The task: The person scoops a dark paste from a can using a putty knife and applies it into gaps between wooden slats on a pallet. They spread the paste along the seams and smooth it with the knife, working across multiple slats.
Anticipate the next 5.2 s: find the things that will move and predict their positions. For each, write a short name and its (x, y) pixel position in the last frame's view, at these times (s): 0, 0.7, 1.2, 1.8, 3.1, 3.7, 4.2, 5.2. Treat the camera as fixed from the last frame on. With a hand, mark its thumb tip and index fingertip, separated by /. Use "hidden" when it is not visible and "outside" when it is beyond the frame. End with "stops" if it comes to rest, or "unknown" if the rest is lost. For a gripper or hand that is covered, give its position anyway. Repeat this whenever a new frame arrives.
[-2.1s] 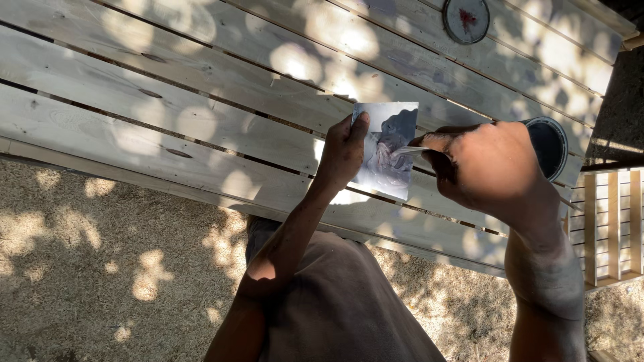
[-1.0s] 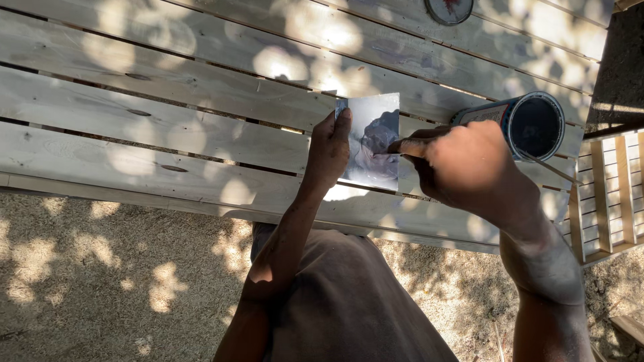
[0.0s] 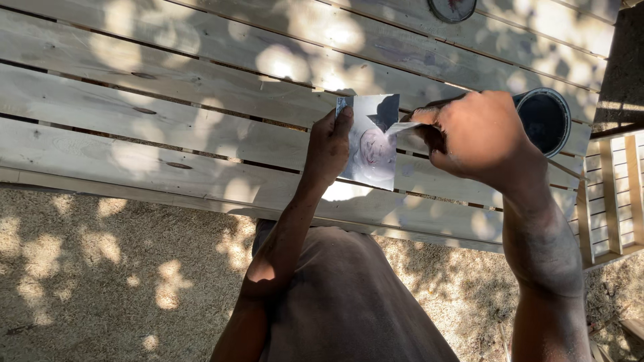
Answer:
large metal putty blade: (367, 141) (364, 128) (364, 133) (365, 131) (362, 127) (367, 111) (361, 107) (336, 108)
small metal putty blade: (404, 127) (400, 150) (393, 134) (382, 122) (448, 119) (456, 158) (412, 167) (371, 139)
left hand: (349, 106)/(352, 130) (342, 106)/(353, 121) (345, 106)/(354, 125) (344, 103)/(348, 127) (352, 87)/(363, 100) (361, 75)/(373, 85) (339, 79)/(354, 76) (360, 84)/(347, 89)
right hand: (427, 138)/(418, 120) (422, 159)/(418, 146) (427, 147)/(400, 125) (410, 150)/(401, 133) (457, 123)/(439, 124) (461, 164)/(461, 156) (426, 162)/(420, 146) (374, 131)/(374, 121)

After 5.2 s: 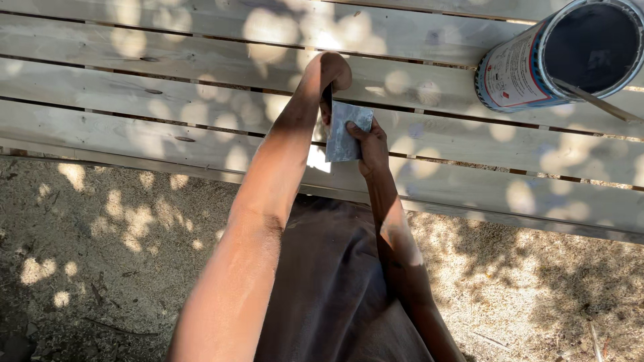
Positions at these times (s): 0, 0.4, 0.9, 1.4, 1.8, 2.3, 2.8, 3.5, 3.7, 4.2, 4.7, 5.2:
large metal putty blade: (328, 99) (326, 95) (324, 88) (313, 103) (312, 118) (322, 126) (311, 127) (326, 105) (323, 111) (309, 119) (333, 134) (340, 138)
small metal putty blade: (348, 132) (351, 136) (389, 129) (335, 149) (368, 151) (346, 143) (337, 154) (400, 134) (342, 154) (376, 147) (364, 143) (384, 140)
left hand: (350, 68)/(340, 76) (343, 62)/(333, 67) (292, 72)/(310, 64) (278, 98)/(300, 84) (280, 104)/(300, 99) (336, 103)/(326, 111) (328, 100)/(318, 106) (298, 84)/(315, 82) (292, 107)/(310, 95) (279, 102)/(300, 99) (347, 91)/(334, 103) (351, 104)/(337, 109)
right hand: (349, 124)/(352, 111) (355, 130)/(355, 117) (400, 146)/(402, 134) (347, 176)/(328, 161) (382, 162)/(374, 147) (365, 142)/(357, 138) (345, 158)/(341, 150) (405, 148)/(403, 133) (342, 162)/(339, 153) (395, 160)/(386, 145) (375, 142)/(365, 133) (399, 143)/(390, 134)

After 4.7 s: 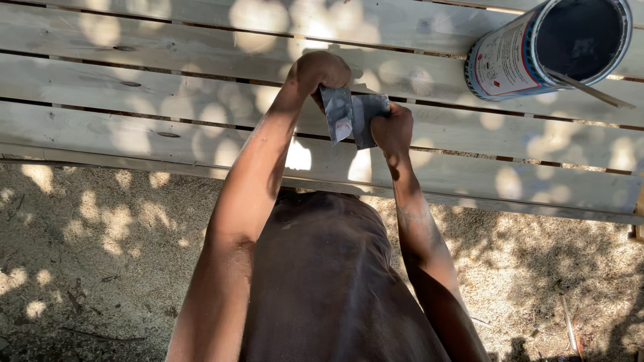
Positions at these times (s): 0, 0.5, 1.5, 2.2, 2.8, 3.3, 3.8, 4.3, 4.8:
large metal putty blade: (336, 111) (342, 115) (338, 66) (321, 88) (265, 116) (252, 107) (219, 126) (216, 138) (216, 140)
small metal putty blade: (370, 120) (392, 116) (401, 135) (368, 122) (418, 135) (290, 127) (325, 96) (323, 114) (332, 132)
left hand: (351, 63)/(337, 76) (355, 78)/(339, 84) (344, 27)/(339, 30) (281, 86)/(300, 69) (233, 117)/(244, 100) (224, 112)/(234, 100) (195, 126)/(210, 120) (196, 134)/(208, 127) (195, 136)/(209, 130)
right hand: (382, 118)/(371, 109) (408, 119)/(398, 109) (409, 143)/(409, 124) (374, 143)/(366, 120) (419, 142)/(420, 131) (298, 145)/(279, 135) (333, 112)/(328, 97) (329, 121)/(325, 110) (336, 146)/(328, 132)

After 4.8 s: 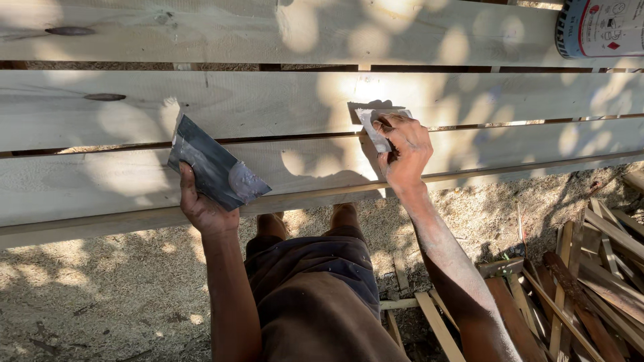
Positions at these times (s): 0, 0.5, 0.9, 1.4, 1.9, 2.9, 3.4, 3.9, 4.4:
large metal putty blade: (214, 166) (216, 171) (212, 173) (212, 170) (219, 162) (213, 136) (203, 129) (209, 116) (212, 116)
small metal putty blade: (380, 126) (368, 130) (382, 67) (376, 70) (362, 32) outside outside outside outside
left hand: (182, 172)/(194, 153) (185, 179)/(195, 162) (179, 180)/(188, 165) (180, 169)/(188, 153) (188, 165)/(195, 147) (180, 144)/(188, 125) (172, 133)/(180, 112) (176, 121)/(185, 105) (175, 111)/(185, 95)
right hand: (386, 143)/(376, 128) (368, 147)/(363, 137) (390, 91)/(381, 69) (364, 74)/(364, 63) (345, 32)/(347, 24) outside outside outside outside

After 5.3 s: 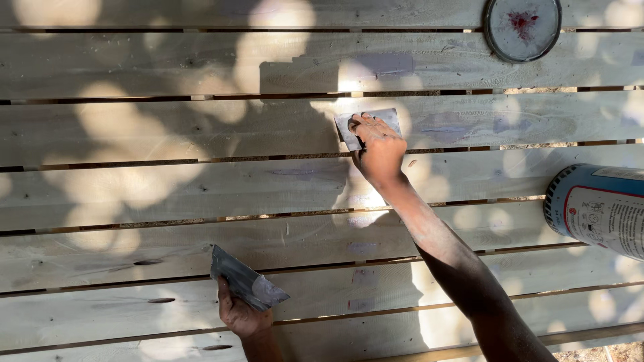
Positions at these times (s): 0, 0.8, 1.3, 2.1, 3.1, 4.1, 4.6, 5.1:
large metal putty blade: (245, 280) (246, 270) (243, 265) (240, 271) (269, 210) (290, 233) (299, 240) (332, 278)
small metal putty blade: (366, 128) (371, 98) (372, 96) (372, 91) (366, 204) (393, 221) (418, 228) (472, 311)
left hand: (219, 282)/(227, 268) (220, 278)/(223, 263) (221, 280)/(222, 261) (214, 279)/(218, 265) (231, 236)/(245, 205) (248, 259)/(266, 219) (255, 260)/(279, 228) (292, 283)/(312, 255)
right hand: (363, 132)/(354, 121) (366, 113)/(359, 94) (363, 116)/(359, 94) (364, 118)/(362, 95) (383, 214)/(392, 209) (389, 234)/(394, 227) (417, 229)/(409, 225) (488, 324)/(459, 316)

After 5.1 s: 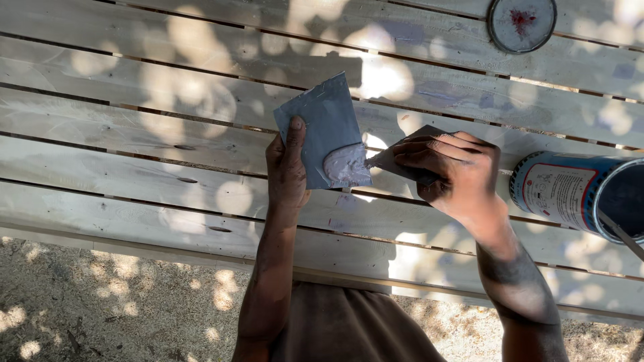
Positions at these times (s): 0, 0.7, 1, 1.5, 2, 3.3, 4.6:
large metal putty blade: (323, 136) (358, 212) (367, 239) (359, 270) (344, 262) (252, 122) (241, 128)
small metal putty blade: (411, 155) outside outside (408, 300) (444, 345) (392, 172) (391, 3)
left hand: (296, 124)/(313, 121) (346, 202)/(357, 183) (363, 227)/(377, 222) (359, 260)/(365, 254) (337, 251)/(349, 243) (218, 131)/(237, 114) (218, 117)/(234, 119)
right hand: (423, 171)/(400, 153) outside outside (413, 301)/(412, 300) (447, 349)/(452, 344) (389, 173)/(385, 157) (385, 6)/outside

